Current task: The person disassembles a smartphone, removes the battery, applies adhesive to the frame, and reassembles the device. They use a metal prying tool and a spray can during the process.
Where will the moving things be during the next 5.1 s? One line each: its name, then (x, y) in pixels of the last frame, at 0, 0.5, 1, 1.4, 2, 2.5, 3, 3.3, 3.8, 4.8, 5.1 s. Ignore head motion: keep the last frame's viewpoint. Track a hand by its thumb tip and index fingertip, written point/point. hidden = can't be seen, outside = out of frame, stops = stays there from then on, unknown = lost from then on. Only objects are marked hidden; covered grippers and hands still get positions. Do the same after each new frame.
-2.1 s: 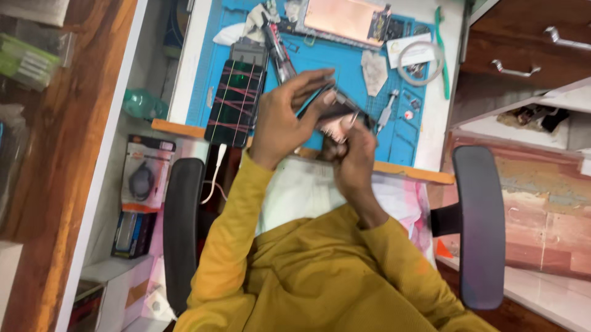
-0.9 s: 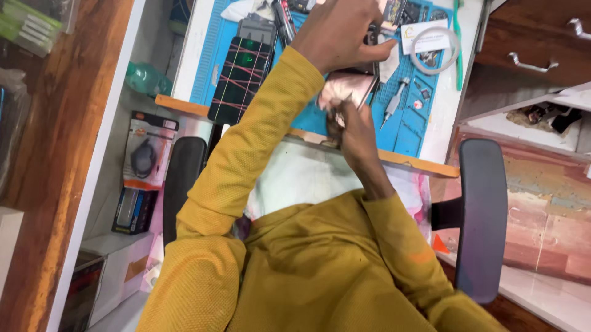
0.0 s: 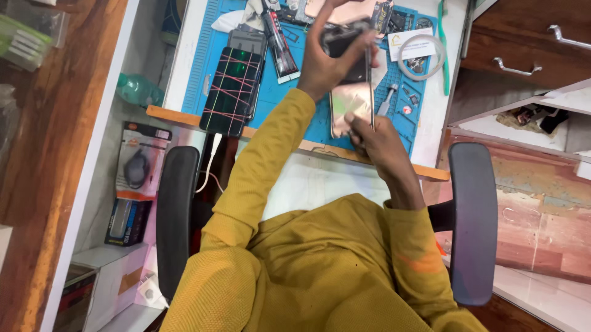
smartphone body frame: (347, 51) (356, 61) (334, 53) (329, 56) (343, 70) (323, 64) (320, 58) (308, 52) (320, 49) (325, 56) (325, 43)
copper-backed black display panel: (352, 109) (366, 102) (350, 112) (350, 119) (365, 110) (346, 74) (364, 65) (336, 59) (332, 81) (327, 79) (334, 84)
left hand: (371, 42)/outside (370, 59)/(375, 27) (356, 37)/(356, 45) (347, 33)/(350, 43) (360, 53)/(370, 43) (341, 68)/(367, 56) (346, 70)/(344, 65) (317, 53)/(354, 48) (333, 70)/(363, 70) (334, 68)/(366, 72) (326, 71)/(367, 75)
right hand: (349, 117)/(359, 141) (368, 102)/(366, 118) (358, 119)/(357, 142) (360, 130)/(358, 155) (394, 105)/(375, 117) (432, 69)/(368, 103) (337, 114)/(347, 108) (371, 111)/(370, 92) (384, 109)/(385, 99) (381, 109)/(383, 97) (378, 106)/(383, 96)

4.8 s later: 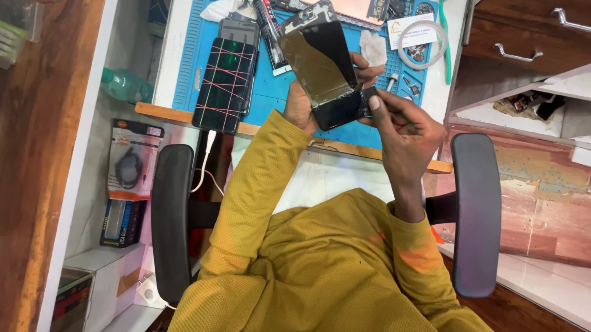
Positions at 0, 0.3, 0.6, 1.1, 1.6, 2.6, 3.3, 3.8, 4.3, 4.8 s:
smartphone body frame: (319, 46) (319, 32) (322, 33) (334, 51) (323, 40) (320, 29) (326, 48) (323, 40) (325, 38) (323, 43)
copper-backed black display panel: (321, 70) (329, 76) (333, 79) (344, 81) (325, 68) (325, 76) (338, 81) (332, 78) stops
left hand: (328, 58)/(362, 62) (321, 61)/(362, 65) (334, 61)/(363, 66) (334, 57)/(366, 48) (321, 56)/(365, 58) (322, 58)/(355, 72) (324, 65)/(365, 68) (314, 64)/(358, 65) (321, 61)/(362, 67) (317, 63)/(343, 63)
right hand: (378, 100)/(380, 88) (375, 98)/(379, 86) (378, 96)/(381, 85) (351, 117)/(356, 108) (379, 107)/(383, 97) (371, 103)/(377, 94) (365, 104)/(367, 92) (363, 99)/(367, 90) (367, 104)/(366, 95) (364, 106)/(366, 95)

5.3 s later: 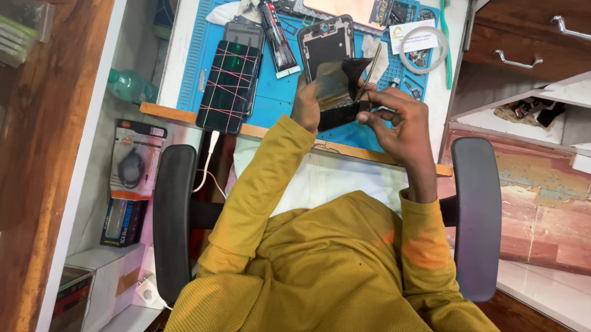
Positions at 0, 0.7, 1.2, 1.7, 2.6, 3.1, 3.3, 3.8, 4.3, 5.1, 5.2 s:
smartphone body frame: (329, 57) (329, 54) (301, 51) (296, 57) (341, 49) (338, 49) (330, 43) (320, 59) (315, 58) (333, 51) (335, 54)
copper-backed black display panel: (340, 88) (341, 87) (324, 77) (312, 85) (355, 109) (351, 120) (337, 125) (341, 117) (324, 114) (357, 76) (359, 77)
small metal prying blade: (363, 108) (353, 115) (348, 132) (369, 98) hidden hidden hidden hidden hidden hidden hidden
left hand: (320, 74)/(334, 64) (327, 72)/(339, 68) (312, 61)/(340, 52) (304, 70)/(334, 50) (365, 65)/(363, 40) (358, 63)/(360, 53) (352, 55)/(355, 38) (352, 65)/(360, 54) (350, 71)/(361, 60) (340, 64)/(356, 71) (342, 74)/(355, 68)
right hand: (358, 114)/(361, 94) (359, 112)/(359, 102) (331, 131)/(342, 121) (368, 96)/(369, 93) (362, 85)/(357, 107) (366, 105)/(360, 127) (357, 115)/(348, 136) (374, 116)/(351, 138) (356, 108)/(375, 84) (346, 111)/(343, 108) (347, 111)/(343, 108)

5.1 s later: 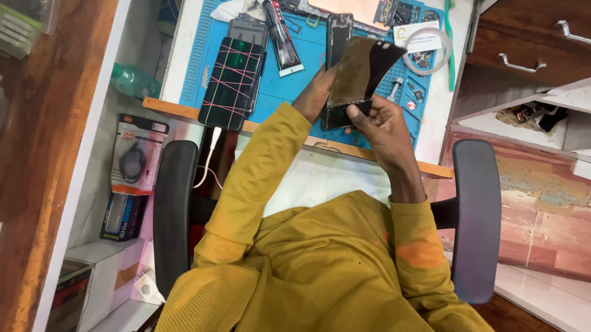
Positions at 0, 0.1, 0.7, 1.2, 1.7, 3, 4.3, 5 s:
smartphone body frame: (338, 51) (340, 54) (341, 50) (339, 63) (333, 70) (394, 73) (422, 93) (331, 100)
copper-backed black display panel: (362, 76) (363, 78) (356, 90) (352, 105) (351, 120) hidden hidden (385, 90)
left hand: (345, 64)/(361, 71) (346, 74)/(360, 68) (344, 76)/(357, 69) (351, 75)/(356, 86) (338, 82)/(352, 69) (399, 113)/(366, 41) (417, 177)/(423, 102) (364, 123)/(336, 48)
right hand: (351, 110)/(347, 107) (351, 111)/(347, 108) (352, 120)/(352, 119) (351, 123)/(353, 114) (352, 123)/(354, 120) (391, 107)/(377, 98) (408, 120)/(380, 101) (362, 133)/(357, 117)

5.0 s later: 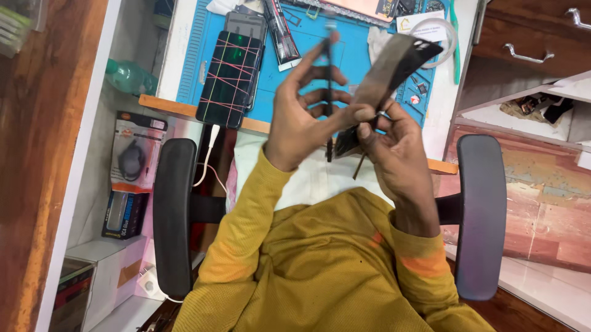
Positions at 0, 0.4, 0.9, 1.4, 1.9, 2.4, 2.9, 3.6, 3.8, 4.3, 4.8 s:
smartphone body frame: (330, 92) (324, 84) (319, 80) (347, 87) (357, 90) (400, 119) (336, 89) (420, 145) (415, 119) (414, 125) (409, 128)
copper-backed black display panel: (386, 81) (372, 93) (383, 97) (409, 124) (420, 219) (423, 172) (371, 273) (391, 249) (432, 215) (460, 148) (458, 153)
left hand: (364, 116)/(335, 37) (343, 96)/(345, 77) (342, 96)/(350, 65) (338, 89)/(375, 68) (342, 106)/(390, 58) (374, 173)/(423, 113) (313, 146)/(396, 28) (384, 196)/(459, 117) (386, 173)/(447, 103) (424, 159)/(433, 118) (421, 159)/(421, 120)
right hand: (362, 127)/(357, 110) (352, 139)/(347, 127) (358, 141)/(354, 132) (370, 155)/(373, 141) (412, 205)/(391, 180) (374, 177)/(379, 168) (386, 238)/(378, 205) (378, 208)/(389, 188) (391, 190)/(397, 176) (396, 167)/(410, 143) (395, 164)/(406, 146)

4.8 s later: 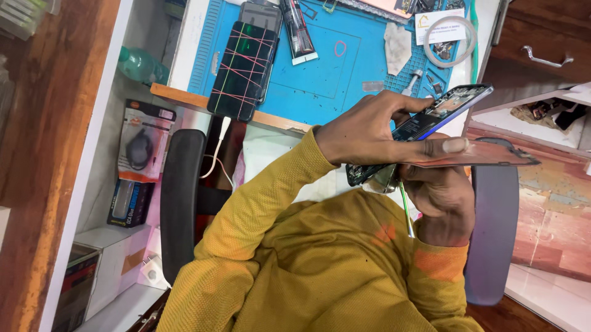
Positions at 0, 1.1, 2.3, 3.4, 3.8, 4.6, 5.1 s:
smartphone body frame: (423, 127) (337, 72) (344, 72) (437, 90) (461, 91) (448, 96) (452, 93)
copper-backed black display panel: (471, 155) hidden (570, 119) hidden hidden hidden hidden
left hand: (435, 159)/(435, 120) (341, 46)/(370, 40) (336, 42)/(377, 51) (392, 114)/(383, 91) (399, 131)/(394, 117) (386, 132)/(383, 125) (388, 130)/(384, 124)
right hand: (405, 164)/(417, 146) outside (571, 124)/(562, 134) (425, 131)/(420, 112) (430, 134)/(431, 120) (417, 136)/(422, 144) (420, 133)/(423, 130)

